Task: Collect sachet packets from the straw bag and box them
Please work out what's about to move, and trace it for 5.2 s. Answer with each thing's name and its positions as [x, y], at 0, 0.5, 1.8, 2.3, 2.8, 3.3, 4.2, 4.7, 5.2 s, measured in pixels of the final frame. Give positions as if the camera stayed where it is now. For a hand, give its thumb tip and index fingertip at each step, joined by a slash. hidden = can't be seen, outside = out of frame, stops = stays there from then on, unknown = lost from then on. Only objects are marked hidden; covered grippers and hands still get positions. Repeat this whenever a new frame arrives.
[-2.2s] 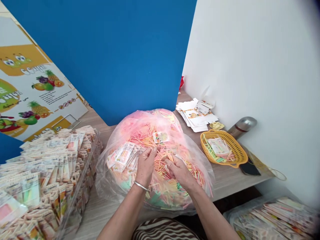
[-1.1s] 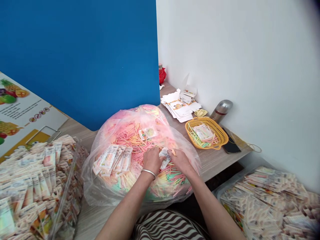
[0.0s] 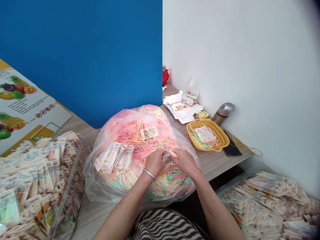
small printed sachet: [166, 157] [165, 161] [107, 152] hidden hidden hidden hidden hidden hidden
small printed sachet: hidden hidden [157, 167] [157, 167] [157, 167] [159, 164] [163, 160] [160, 155] [161, 154]
small bunch of candy straws: [174, 155] [177, 146] hidden hidden hidden hidden hidden hidden hidden
small bunch of candy straws: hidden hidden hidden hidden [139, 138] [157, 154] [180, 148] [173, 153] hidden
left hand: [168, 158]/[165, 160] [169, 158]/[163, 161] [107, 150]/[110, 153] [115, 147]/[117, 145] [116, 146]/[119, 141] [147, 148]/[159, 148] [162, 153]/[159, 158] [155, 151]/[155, 157] [161, 155]/[160, 158]
right hand: [174, 156]/[174, 159] [175, 135]/[163, 139] [143, 145]/[141, 146] [135, 141]/[135, 138] [139, 137]/[138, 140] [152, 151]/[155, 158] [176, 145]/[173, 145] [170, 153]/[173, 158] unknown

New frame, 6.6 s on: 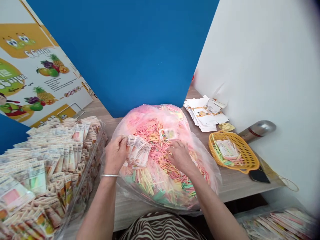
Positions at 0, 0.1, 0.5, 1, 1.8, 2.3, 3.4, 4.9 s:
small bunch of candy straws: hidden hidden hidden [166, 145] [174, 155] [176, 159] [177, 156] hidden
left hand: [127, 140]/[129, 144] [130, 142]/[131, 146] [133, 143]/[136, 141] [135, 145]/[134, 138] [169, 152]/[177, 155] [173, 154]/[178, 157] [158, 151]/[161, 150] [186, 161]/[185, 160]
right hand: [170, 154]/[168, 154] [164, 156]/[160, 153] [161, 153]/[157, 149] [167, 148]/[167, 151] [173, 153]/[175, 158] [175, 155]/[174, 162] [180, 154]/[181, 155] [191, 167]/[189, 170]

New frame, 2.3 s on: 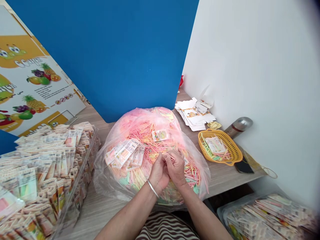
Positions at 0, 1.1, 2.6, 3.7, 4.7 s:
small printed sachet: hidden hidden [177, 162] [179, 173] [173, 162]
left hand: [165, 152]/[169, 155] [150, 151]/[153, 150] [178, 159]/[177, 159] [181, 170]/[182, 171] [175, 166]/[171, 168]
right hand: [166, 153]/[166, 160] [172, 153]/[173, 154] [182, 164]/[181, 167] [184, 161]/[173, 155] unknown

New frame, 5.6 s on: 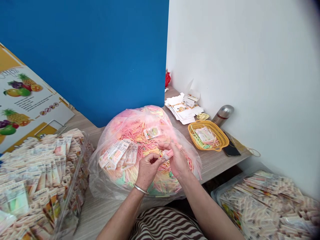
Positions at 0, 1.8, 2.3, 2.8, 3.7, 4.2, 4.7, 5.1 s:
thick stack of filled sachets: [119, 154] [118, 155] [121, 157] [122, 166] [89, 218] hidden outside outside
left hand: [166, 159]/[163, 160] [119, 154]/[118, 155] [122, 167]/[113, 146] [124, 173]/[122, 163] outside/[73, 207] unknown
right hand: [171, 140]/[160, 145] [119, 147]/[122, 148] [121, 165]/[124, 153] [123, 174]/[121, 157] [86, 232]/[84, 206] unknown

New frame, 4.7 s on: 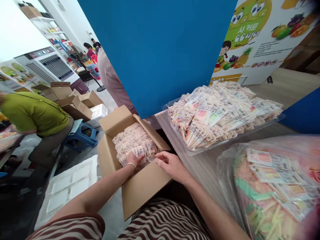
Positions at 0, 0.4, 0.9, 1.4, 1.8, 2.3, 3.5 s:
small stack of filled sachets: [279, 180] [279, 180] [279, 180] [279, 180] [280, 171] [279, 168] [313, 193]
left hand: [143, 155]/[134, 153] [142, 157]/[134, 144] [146, 157]/[142, 147] unknown
right hand: [156, 161]/[155, 158] [157, 164]/[156, 161] [158, 166]/[156, 162] outside [300, 187]/[301, 191] [286, 164]/[291, 171] outside

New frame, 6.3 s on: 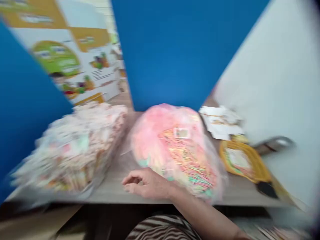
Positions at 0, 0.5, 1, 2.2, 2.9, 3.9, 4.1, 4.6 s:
stack of white printed sachets: [238, 159] [238, 159] [238, 150] [233, 147] [226, 142] [181, 149] [172, 150] [164, 149]
right hand: [127, 189]/[123, 186] [250, 145]/[247, 147] [235, 153]/[241, 152] [235, 155]/[234, 153] [243, 158]/[242, 154] [185, 158]/[183, 153] [181, 162]/[178, 159] [183, 146]/[180, 145]

